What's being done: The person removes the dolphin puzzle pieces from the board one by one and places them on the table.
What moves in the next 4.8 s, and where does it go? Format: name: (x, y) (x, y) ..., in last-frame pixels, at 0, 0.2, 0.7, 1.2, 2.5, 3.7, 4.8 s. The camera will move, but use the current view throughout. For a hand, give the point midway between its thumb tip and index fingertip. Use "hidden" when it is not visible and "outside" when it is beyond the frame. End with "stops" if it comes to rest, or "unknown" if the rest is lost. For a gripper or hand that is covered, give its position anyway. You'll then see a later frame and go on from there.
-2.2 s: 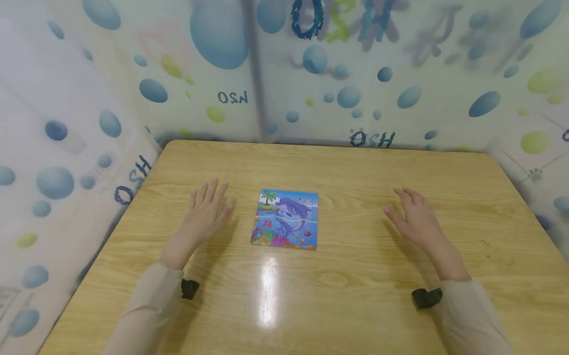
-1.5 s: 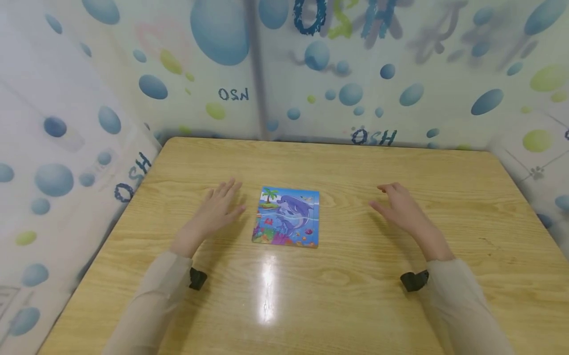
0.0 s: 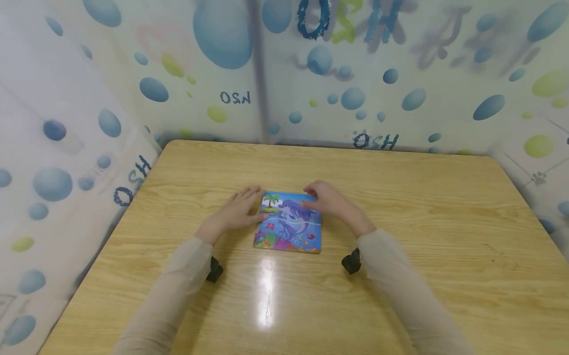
right hand: (297, 198) (286, 198) (273, 200) (271, 203) (270, 205) (269, 197) (272, 195)

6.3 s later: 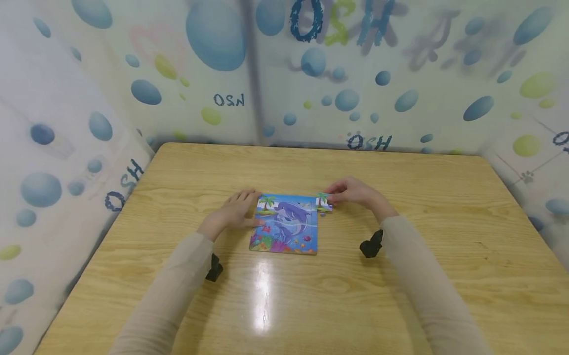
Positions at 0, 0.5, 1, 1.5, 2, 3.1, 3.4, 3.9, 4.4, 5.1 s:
right hand: (322, 196) (326, 198) (326, 198) (327, 198) (317, 192) (282, 200) (278, 201) (276, 206) stops

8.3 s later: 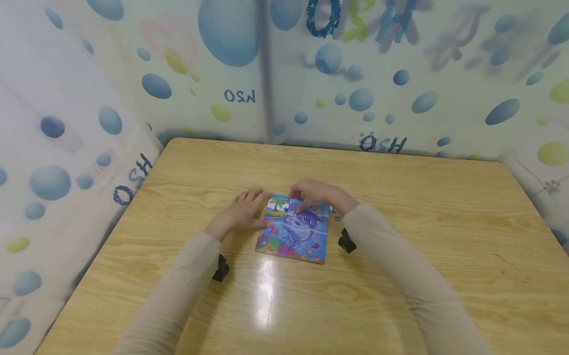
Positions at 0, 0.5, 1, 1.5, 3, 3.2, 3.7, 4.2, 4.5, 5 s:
dolphin head puzzle piece: (295, 206) (296, 205) (298, 205) (300, 208) (366, 209) (365, 209) (359, 213) stops
right hand: (287, 207) (287, 206) (290, 208) (292, 203) (359, 203) (359, 204) (349, 197) (309, 205) (303, 207) (304, 212)

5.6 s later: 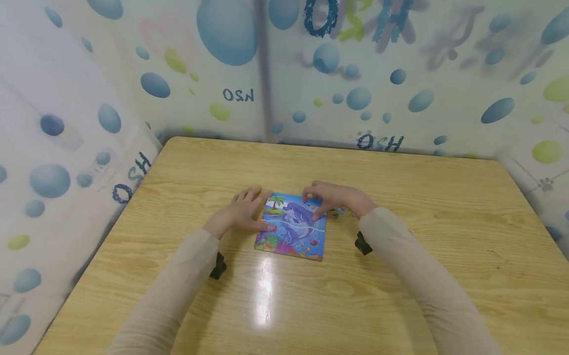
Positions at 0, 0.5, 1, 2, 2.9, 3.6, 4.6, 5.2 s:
sky and dolphin back puzzle piece: (314, 205) (314, 205) (314, 205) (311, 204) (314, 206) (340, 199) (385, 208) (388, 210)
right hand: (303, 211) (303, 212) (303, 213) (302, 214) (306, 203) (334, 192) (379, 201) (382, 205)

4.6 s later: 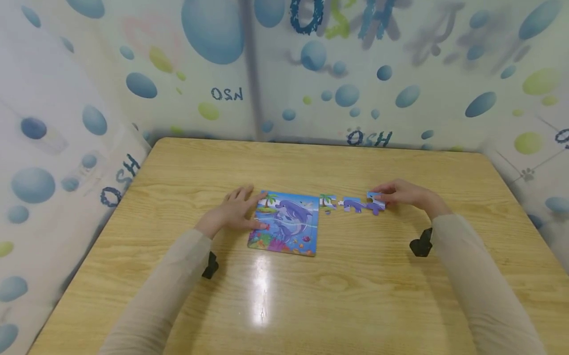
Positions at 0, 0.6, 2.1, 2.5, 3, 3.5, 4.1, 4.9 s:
blue water puzzle piece: (266, 218) (266, 218) (266, 218) (266, 218) (266, 218) (265, 216) (265, 215) (296, 212)
right hand: (369, 196) (372, 200) (281, 209) (267, 215) (267, 218) (264, 218) (262, 218) (293, 209)

